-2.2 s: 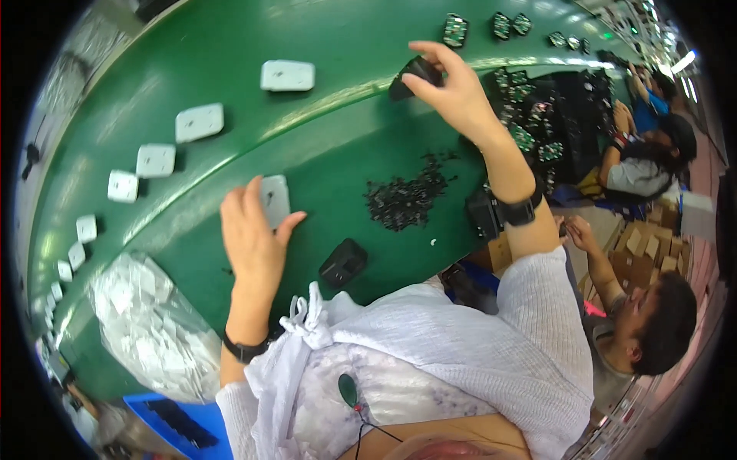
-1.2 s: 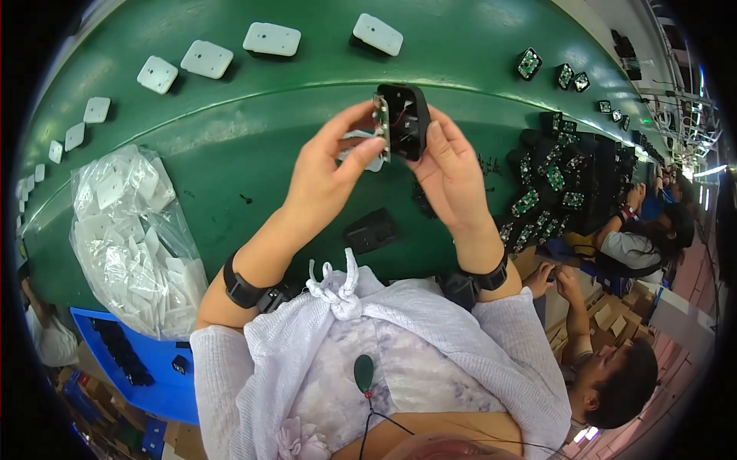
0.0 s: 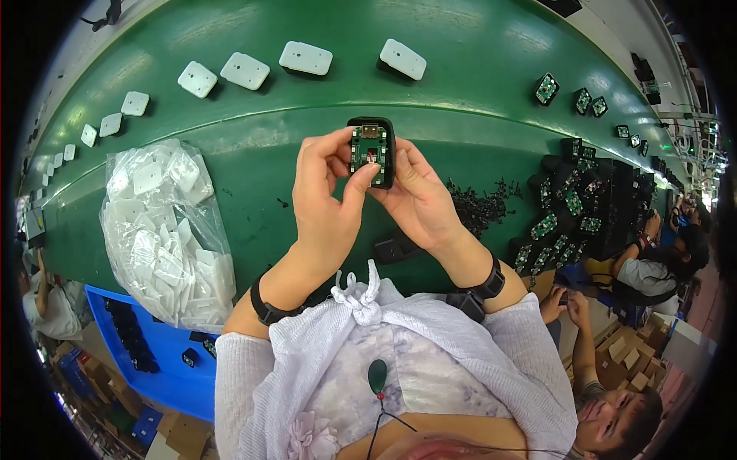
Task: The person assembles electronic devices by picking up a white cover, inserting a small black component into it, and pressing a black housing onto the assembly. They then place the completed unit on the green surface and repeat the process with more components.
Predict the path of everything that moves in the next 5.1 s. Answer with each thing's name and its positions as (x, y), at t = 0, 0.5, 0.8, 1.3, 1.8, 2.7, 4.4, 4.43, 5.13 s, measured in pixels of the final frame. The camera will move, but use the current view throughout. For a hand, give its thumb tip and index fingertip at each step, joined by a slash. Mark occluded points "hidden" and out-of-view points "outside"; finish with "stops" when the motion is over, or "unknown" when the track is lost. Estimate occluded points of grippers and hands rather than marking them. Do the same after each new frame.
black housing with circuit board: (372, 152) (361, 143) (362, 156) (360, 165) (354, 169) (342, 180) (348, 185) stops
left hand: (371, 168)/(351, 131) (370, 157)/(363, 135) (367, 165)/(366, 134) (358, 169)/(357, 142) (350, 163)/(347, 149) (343, 174)/(334, 158) (346, 190)/(342, 161) stops
right hand: (407, 149)/(379, 137) (393, 161)/(370, 134) (377, 179)/(373, 137) (375, 174)/(368, 143) (369, 180)/(358, 150) (359, 189)/(348, 154) (358, 197)/(354, 163) stops

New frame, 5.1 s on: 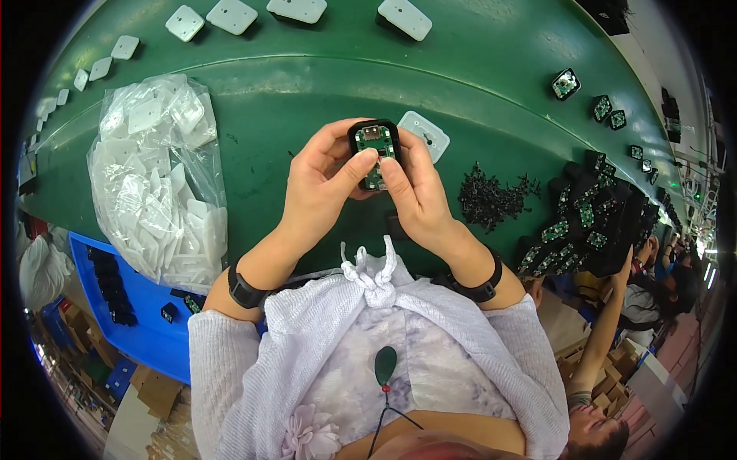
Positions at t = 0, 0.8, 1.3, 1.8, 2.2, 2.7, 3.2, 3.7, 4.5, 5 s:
black housing with circuit board: (374, 153) (377, 158) (389, 150) (442, 126) (425, 135) (474, 127) (404, 131) (438, 155) (431, 146) (439, 153)
left hand: (371, 152)/(369, 123) (372, 155)/(372, 126) (387, 148)/(382, 122) (408, 114)/(403, 79) (381, 125)/(404, 100) (457, 139)/(456, 106) (396, 146)/(387, 111) (437, 150)/(431, 130) (389, 125)/(414, 110) (390, 157)/(427, 133)
right hand: (382, 163)/(379, 126) (383, 170)/(384, 135) (393, 163)/(395, 124) (452, 144)/(457, 111) (427, 153)/(429, 127) (506, 139)/(485, 112) (420, 152)/(409, 112) (466, 160)/(444, 136) (438, 166)/(433, 139) (441, 171)/(432, 145)

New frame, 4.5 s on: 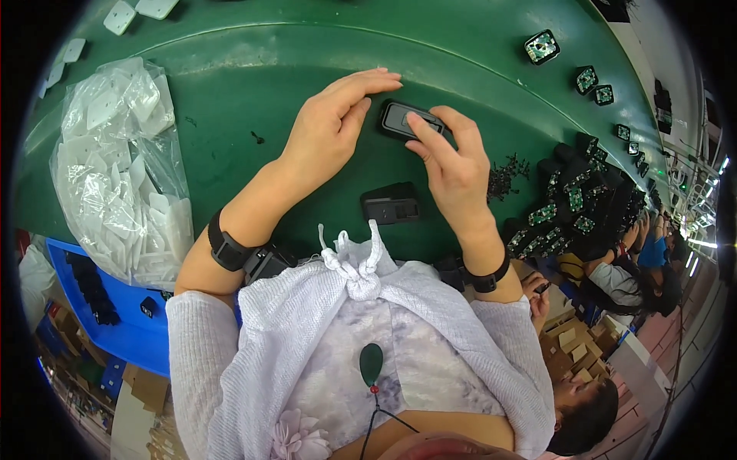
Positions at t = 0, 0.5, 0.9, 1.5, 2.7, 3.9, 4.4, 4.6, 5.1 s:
black housing with circuit board: (411, 122) (420, 129) (415, 122) (396, 86) (430, 96) (423, 123) (453, 115) (461, 104) (442, 108)
white plastic cover: hidden hidden hidden (416, 113) (379, 125) stops
left hand: (363, 99)/(392, 82) (365, 134)/(407, 108) (380, 134)/(409, 96) (399, 119)/(381, 116) (363, 118)/(359, 75) (412, 126)/(421, 91) (405, 111)/(410, 58) (357, 118)/(366, 79) (356, 130)/(370, 102)
right hand: (418, 143)/(414, 115) (421, 148)/(412, 121) (425, 133)/(423, 104) (423, 104)/(416, 70) (452, 113)/(441, 83) (479, 143)/(412, 96) (506, 122)/(429, 98) (502, 115)/(448, 91) (419, 130)/(423, 112)

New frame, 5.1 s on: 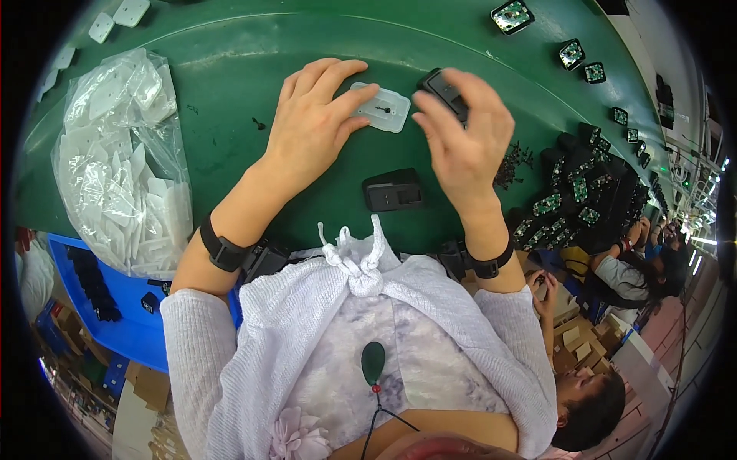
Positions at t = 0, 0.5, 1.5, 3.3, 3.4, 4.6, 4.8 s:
black housing with circuit board: (444, 94) (441, 83) (471, 92) (380, 106) (379, 107) (394, 105) (389, 105)
white plastic cover: (380, 108) (376, 107) (383, 110) (361, 119) (360, 120) hidden hidden
left hand: (358, 118)/(372, 88) (361, 119)/(373, 91) (399, 106)/(403, 56) (346, 88)/(377, 76) (348, 88)/(375, 77) (333, 106)/(380, 79) (327, 107)/(374, 80)
right hand: (422, 115)/(426, 97) (398, 117)/(399, 110) (471, 111)/(484, 71) (389, 125)/(390, 91) (388, 125)/(388, 91) (410, 122)/(391, 99) (404, 121)/(384, 99)

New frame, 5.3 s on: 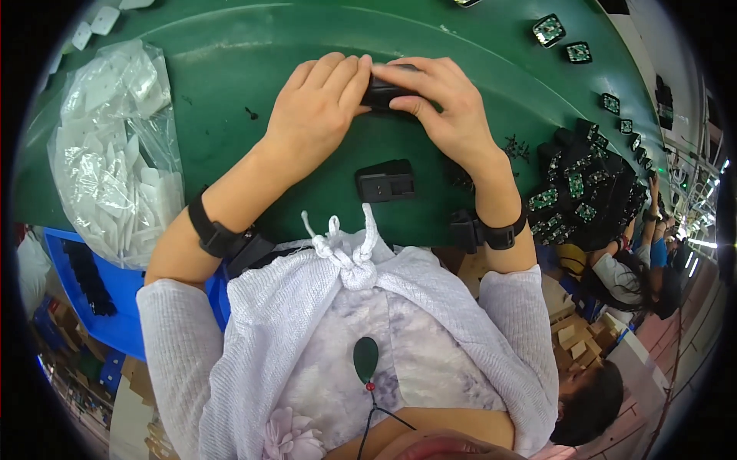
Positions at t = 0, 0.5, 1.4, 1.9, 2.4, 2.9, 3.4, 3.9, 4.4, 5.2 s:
black housing with circuit board: (389, 87) (368, 70) (356, 103) (353, 76) (358, 83) (380, 79) (375, 81) (308, 124) (281, 178) (308, 212)
white plastic cover: hidden (374, 95) (357, 99) (345, 98) stops
left hand: (362, 107)/(368, 60) (360, 88)/(343, 83) (359, 97)/(341, 81) (347, 100)/(341, 64) (323, 124)/(326, 63) (377, 97)/(373, 51) (374, 93)/(369, 58) (308, 149)/(302, 78) (284, 213)/(273, 128) (258, 236)/(265, 213)
right hand: (402, 97)/(386, 62) (389, 95)/(379, 57) (372, 105)/(368, 71) (373, 106)/(370, 63) (369, 105)/(368, 53) (427, 74)/(376, 62) (426, 77)/(360, 74) (326, 156)/(314, 98) (302, 206)/(288, 153) (359, 234)/(310, 199)

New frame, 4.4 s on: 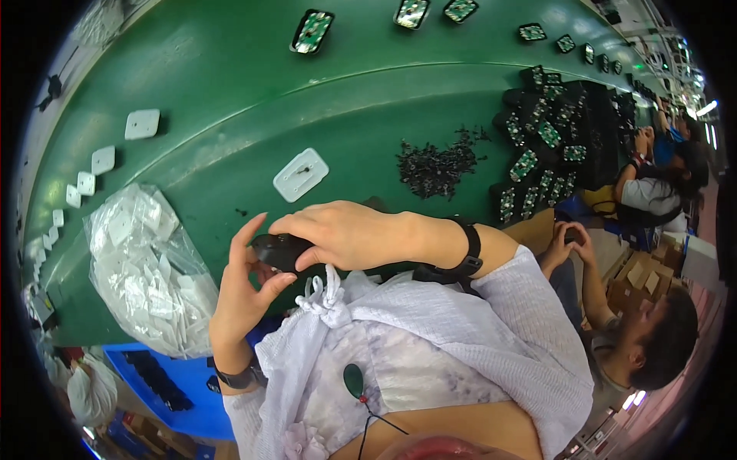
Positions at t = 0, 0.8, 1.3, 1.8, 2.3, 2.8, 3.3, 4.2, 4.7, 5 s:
black housing with circuit board: (282, 252) (315, 271) (316, 250) stops
white plastic cover: (301, 175) (301, 175) (300, 177) (309, 175) (307, 173) (270, 165) (265, 161) (266, 154) (269, 160) (262, 99)
black housing with circuit board: (311, 32) (311, 32) (311, 32) (311, 32) (295, 47) (312, 57) (292, 80) (266, 138) (261, 144) (258, 88)
left hand: (295, 278)/(260, 217) (285, 302)/(284, 283) (259, 244)/(244, 231) (159, 261)/(142, 247) (314, 183)/(285, 139) (273, 191)/(259, 148) (244, 183)/(226, 148) (258, 165)/(238, 135) (260, 174)/(270, 165) (160, 229)/(151, 219)
right hand: (304, 267)/(275, 232) (361, 273)/(309, 260) (327, 193)/(290, 163) (330, 183)/(301, 152) (295, 52)/(281, 35) (315, 50)/(303, 29) (300, 89)/(281, 65) (269, 135)/(250, 115) (267, 159)/(244, 124) (264, 91)/(254, 61)

